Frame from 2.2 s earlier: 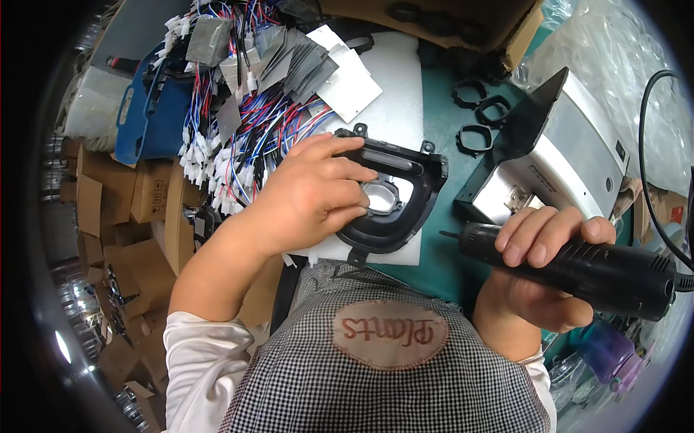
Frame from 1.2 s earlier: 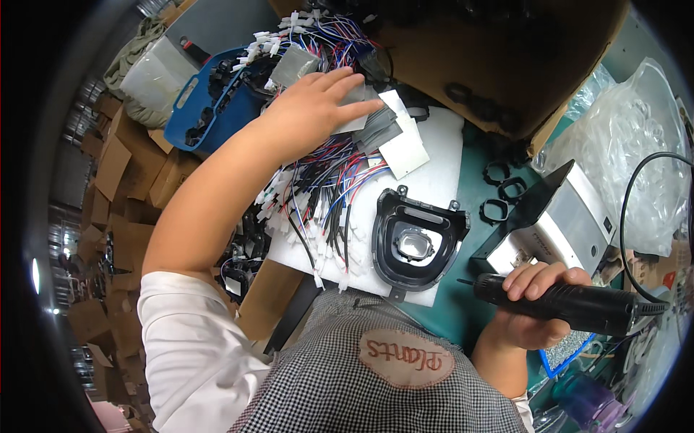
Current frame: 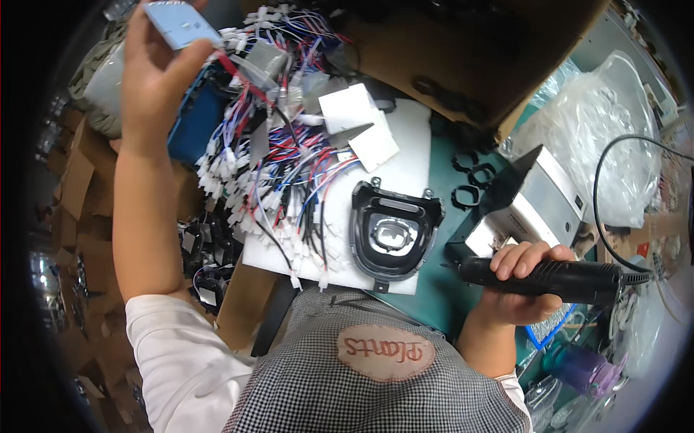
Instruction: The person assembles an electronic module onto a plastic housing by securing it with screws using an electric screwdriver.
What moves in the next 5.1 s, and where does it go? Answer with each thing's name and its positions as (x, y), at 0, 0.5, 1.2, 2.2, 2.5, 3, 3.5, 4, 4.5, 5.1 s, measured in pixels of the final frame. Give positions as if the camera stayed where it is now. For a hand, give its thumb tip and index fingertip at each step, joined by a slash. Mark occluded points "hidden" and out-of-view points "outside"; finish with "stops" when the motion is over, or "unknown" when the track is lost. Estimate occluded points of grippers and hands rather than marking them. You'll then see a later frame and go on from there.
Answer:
black electric screwdriver: (545, 278) (581, 332) (558, 333) (547, 339) (546, 329) (543, 321) (549, 319) (533, 300) (517, 272) (497, 273)
metal LED board with wires: (182, 24) (278, 173) (336, 176) (346, 175) (346, 175) (346, 175) (347, 174) (390, 233) (399, 229) (403, 232)
left hand: (230, 64)/outside (300, 164)/(303, 132) (341, 212)/(336, 143) (433, 299)/(440, 294) (425, 288)/(427, 294) (407, 273)/(416, 239) (351, 200)/(346, 151) (388, 259)/(394, 202) (397, 253)/(406, 201) (399, 256)/(407, 203)
right hand: (558, 312)/(557, 245) (578, 393)/(623, 308) (548, 388)/(586, 310) (567, 399)/(602, 326) (582, 385)/(609, 305) (591, 367)/(604, 287) (587, 372)/(603, 284) (548, 382)/(578, 269) (523, 348)/(544, 228) (452, 329)/(474, 225)

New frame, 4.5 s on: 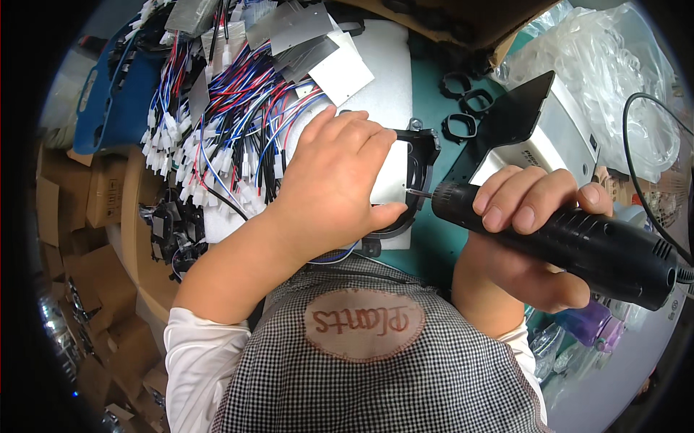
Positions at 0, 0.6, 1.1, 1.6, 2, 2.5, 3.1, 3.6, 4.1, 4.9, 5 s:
black electric screwdriver: (564, 240) (554, 250) (585, 287) (566, 293) (577, 317) (577, 306) (522, 274) (471, 243) (452, 197) (556, 270) (556, 266)
black plastic lamp housing: (410, 179) (410, 179) (410, 179) (410, 179) (410, 179) (410, 179) (390, 181) (391, 182) (378, 184) (157, 241) (160, 246)
metal LED board with wires: (386, 173) (390, 176) (385, 179) (384, 176) (384, 176) (384, 176) (393, 174) (395, 166) (381, 165) (156, 238) (160, 244)
left hand: (386, 204)/(393, 138) (389, 207)/(394, 140) (384, 207)/(393, 142) (396, 216)/(401, 148) (441, 265)/(447, 255) (425, 280)/(429, 276) (364, 208)/(366, 137) (366, 208)/(367, 140) (369, 208)/(366, 144) (156, 260)/(163, 250) (160, 266)/(168, 257)
right hand: (565, 335)/(603, 185) (489, 326)/(517, 174) (582, 347)/(616, 253) (562, 346)/(598, 270) (598, 392)/(644, 307) (615, 373)/(642, 287) (541, 397)/(600, 221) (462, 352)/(469, 136) (339, 274)/(349, 135) (602, 343)/(616, 216) (604, 334)/(612, 208)

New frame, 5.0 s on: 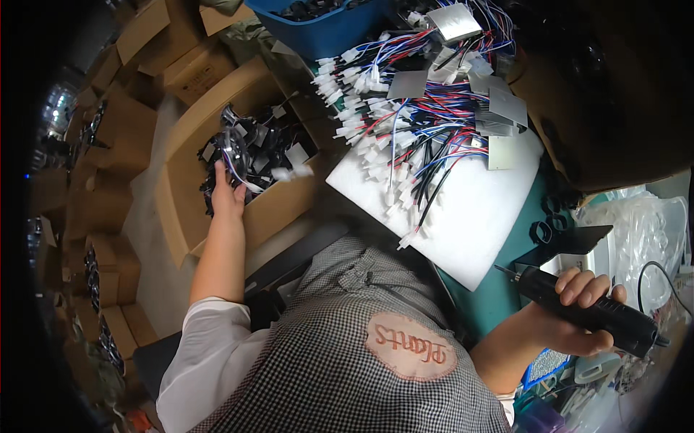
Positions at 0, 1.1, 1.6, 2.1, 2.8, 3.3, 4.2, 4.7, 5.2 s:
black electric screwdriver: (588, 310) (563, 269) (572, 259) (567, 284) (581, 316) (555, 310) (552, 305) (589, 327) (586, 349)
black plastic lamp housing: (232, 149) (243, 170) hidden hidden hidden hidden hidden hidden hidden
metal LED board with wires: (232, 147) (243, 168) hidden hidden hidden hidden hidden hidden hidden
metal LED board with wires: hidden (327, 168) (233, 91) (314, 82) (501, 107) (488, 109) stops
black plastic lamp housing: hidden hidden hidden hidden hidden hidden (586, 56) (494, 215) (513, 226)
left hand: (221, 163)/(231, 164) (315, 176)/(317, 156) (236, 109)/(246, 111) (365, 95)/(357, 92) (533, 98)/(536, 80) (537, 34)/(535, 14) (577, 82)/(572, 62) (469, 242)/(498, 219) (548, 222)/(559, 210)
right hand: (604, 355)/(621, 285) (580, 284)/(577, 243) (594, 270)/(589, 233) (580, 311)/(586, 261) (565, 332)/(569, 291) (528, 323)/(548, 279) (533, 317)/(535, 283) (572, 356)/(581, 303) (569, 365)/(590, 324)

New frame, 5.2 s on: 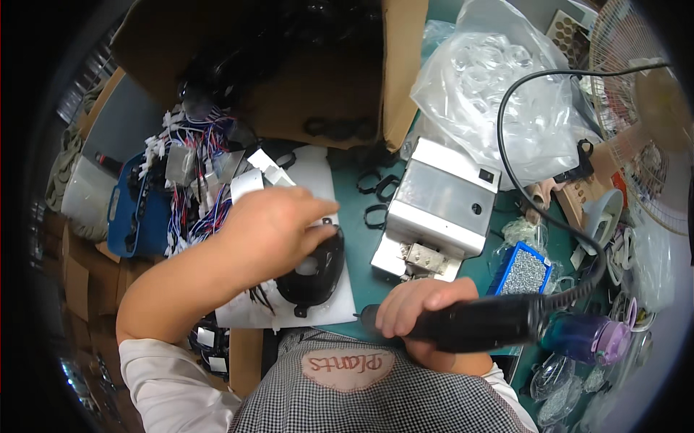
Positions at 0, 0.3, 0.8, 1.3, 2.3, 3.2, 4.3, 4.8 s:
black electric screwdriver: (461, 323) (474, 349) (489, 339) (486, 325) (477, 308) (431, 303) (445, 292) (435, 294)
clear plastic lens: hidden hidden hidden hidden (408, 121) (311, 264) (305, 264) (305, 264)
left hand: (322, 235)/(326, 211) (478, 92)/(483, 81) (532, 76)/(522, 53) (475, 85)/(460, 57) (421, 113)/(425, 102) (302, 263)/(296, 260) (343, 165)/(334, 153) (302, 228)/(294, 224)
right hand: (438, 361)/(437, 294) (464, 361)/(452, 322) (444, 386)/(460, 306) (454, 364)/(465, 293) (471, 346)/(458, 278) (454, 358)/(446, 271) (457, 345)/(448, 264) (455, 348)/(446, 264)

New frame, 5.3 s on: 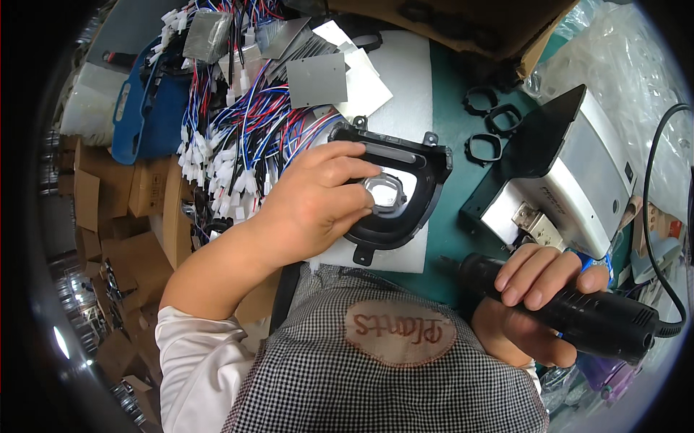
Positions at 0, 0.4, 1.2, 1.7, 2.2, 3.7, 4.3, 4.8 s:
black electric screwdriver: (562, 307) (560, 308) (560, 303) (566, 310) (592, 360) (655, 196) (598, 363) (601, 346)
metal LED board with wires: (317, 80) (317, 80) (320, 80) (85, 61) (139, 106) (301, 171) (320, 185) (332, 190)
left hand: (359, 212)/(366, 204) (360, 210)/(368, 203) (305, 76)/(352, 54) unknown
right hand: (554, 383)/(590, 275) (555, 380)/(591, 276) (557, 368)/(590, 262) (565, 365)/(598, 269) (567, 431)/(644, 348) (633, 175)/(655, 187) outside/(647, 349) (564, 425)/(646, 320)

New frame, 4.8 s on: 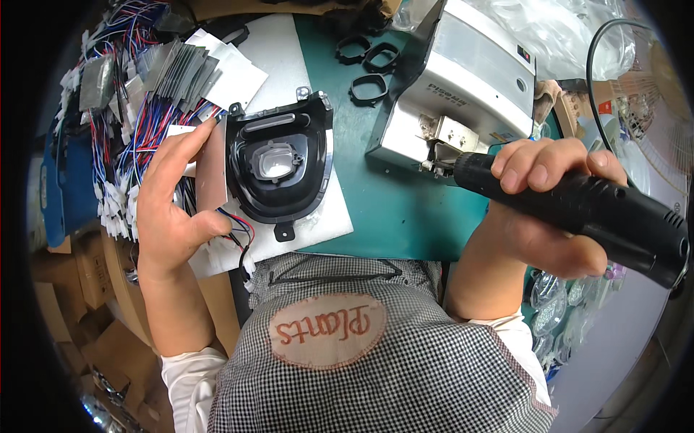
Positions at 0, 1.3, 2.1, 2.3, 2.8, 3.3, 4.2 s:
black electric screwdriver: (575, 208) (403, 135) (307, 248) (325, 211) (498, 186) (580, 191) (389, 211)
metal LED board with wires: (213, 168) (280, 159) (288, 158) (290, 156) (286, 162) (306, 175) (304, 179)
black plastic lamp housing: (278, 162) (278, 162) (278, 162) (278, 162) (278, 162) (278, 162) (281, 189)
left hand: (239, 239)/(204, 125) (293, 186)/(269, 123) (296, 185)/(276, 123) (300, 185)/(279, 121) (301, 195)/(279, 127) (308, 208)/(298, 136) (297, 221)/(278, 144)
right hand: (586, 311)/(610, 156) (513, 293)/(405, 28) (329, 356)/(235, 166) (335, 337)/(247, 151) (546, 358)/(539, 85) (627, 278)/(619, 134) (506, 396)/(405, 85)

